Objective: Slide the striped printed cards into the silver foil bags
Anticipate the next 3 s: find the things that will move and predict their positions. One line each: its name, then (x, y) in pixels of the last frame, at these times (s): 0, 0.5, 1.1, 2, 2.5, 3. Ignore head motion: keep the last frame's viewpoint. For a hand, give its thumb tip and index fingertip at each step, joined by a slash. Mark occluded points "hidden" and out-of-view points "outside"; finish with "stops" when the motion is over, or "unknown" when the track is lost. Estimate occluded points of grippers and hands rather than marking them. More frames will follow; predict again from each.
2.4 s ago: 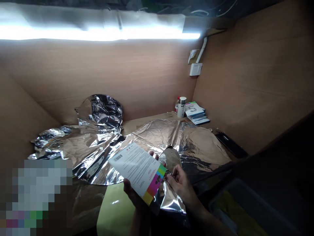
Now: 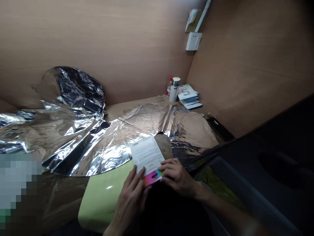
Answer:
white printed card pouch with rainbow stripe: (148, 159) (148, 158) (149, 145) (147, 144) (148, 143) (149, 141)
left hand: (148, 189)/(149, 180) (146, 176)/(145, 183) (114, 173)/(117, 164) (124, 187)/(121, 168) (125, 187)/(122, 167) (144, 156)/(143, 155)
right hand: (161, 180)/(161, 178) (159, 169)/(160, 171) (157, 162)/(150, 158) (129, 169)/(129, 171) (156, 146)/(158, 145) (157, 148)/(159, 147)

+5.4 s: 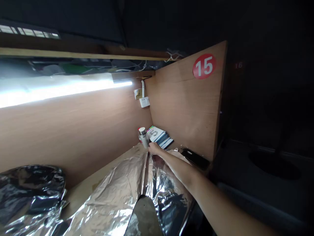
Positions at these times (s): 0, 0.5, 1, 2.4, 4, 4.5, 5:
large silver foil balloon: (125, 187) (125, 187) (125, 187) (166, 189) (171, 180) (162, 181) (156, 182)
right hand: (147, 146)/(149, 144) (141, 136)/(143, 129) (146, 144)/(146, 142) (190, 217)/(195, 220) unknown

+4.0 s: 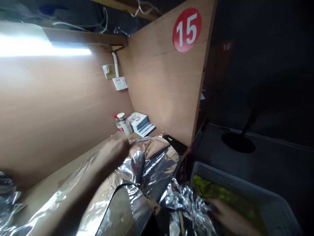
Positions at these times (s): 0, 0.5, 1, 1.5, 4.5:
large silver foil balloon: (145, 170) (136, 173) (124, 180) (109, 180) outside
left hand: (134, 144)/(127, 147) (138, 175)/(143, 166) (142, 177)/(143, 170) (80, 192)/(79, 191) outside

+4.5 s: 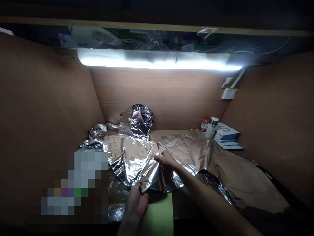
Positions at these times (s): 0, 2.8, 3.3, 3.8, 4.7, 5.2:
large silver foil balloon: (164, 161) (187, 178) (177, 179) (210, 184) (205, 198) (224, 192)
left hand: (139, 180)/(139, 171) (189, 200)/(187, 182) (143, 149)/(136, 153) (246, 214)/(248, 202) (183, 177)/(175, 179) (219, 201)/(218, 198)

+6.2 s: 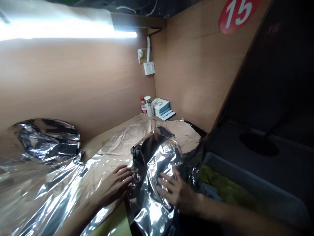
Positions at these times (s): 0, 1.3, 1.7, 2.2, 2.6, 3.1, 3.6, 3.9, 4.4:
large silver foil balloon: (156, 176) (138, 157) (141, 149) (146, 159) (146, 153) (148, 159) stops
left hand: (126, 181)/(136, 181) (122, 179)/(126, 192) (124, 152)/(123, 156) (136, 176)/(144, 163) (137, 171)/(138, 176) (140, 170)/(141, 165) (135, 156)/(133, 160) (146, 159)/(145, 150) (147, 162)/(144, 151)
right hand: (166, 194)/(156, 187) (156, 162)/(160, 165) (157, 154)/(154, 151) (161, 189)/(150, 164) (160, 159)/(161, 163) (155, 179)/(147, 170) (162, 146)/(164, 149) (155, 148)/(153, 142) (151, 164)/(148, 151)

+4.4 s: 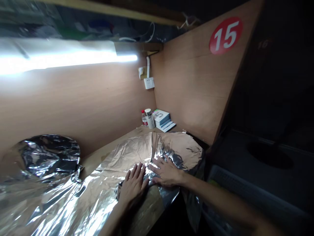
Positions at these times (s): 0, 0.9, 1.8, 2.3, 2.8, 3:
large silver foil balloon: (150, 174) outside outside outside outside outside
left hand: (148, 179)/(145, 166) (132, 210)/(135, 201) outside outside unknown
right hand: (152, 182)/(149, 166) (148, 198)/(144, 198) outside unknown

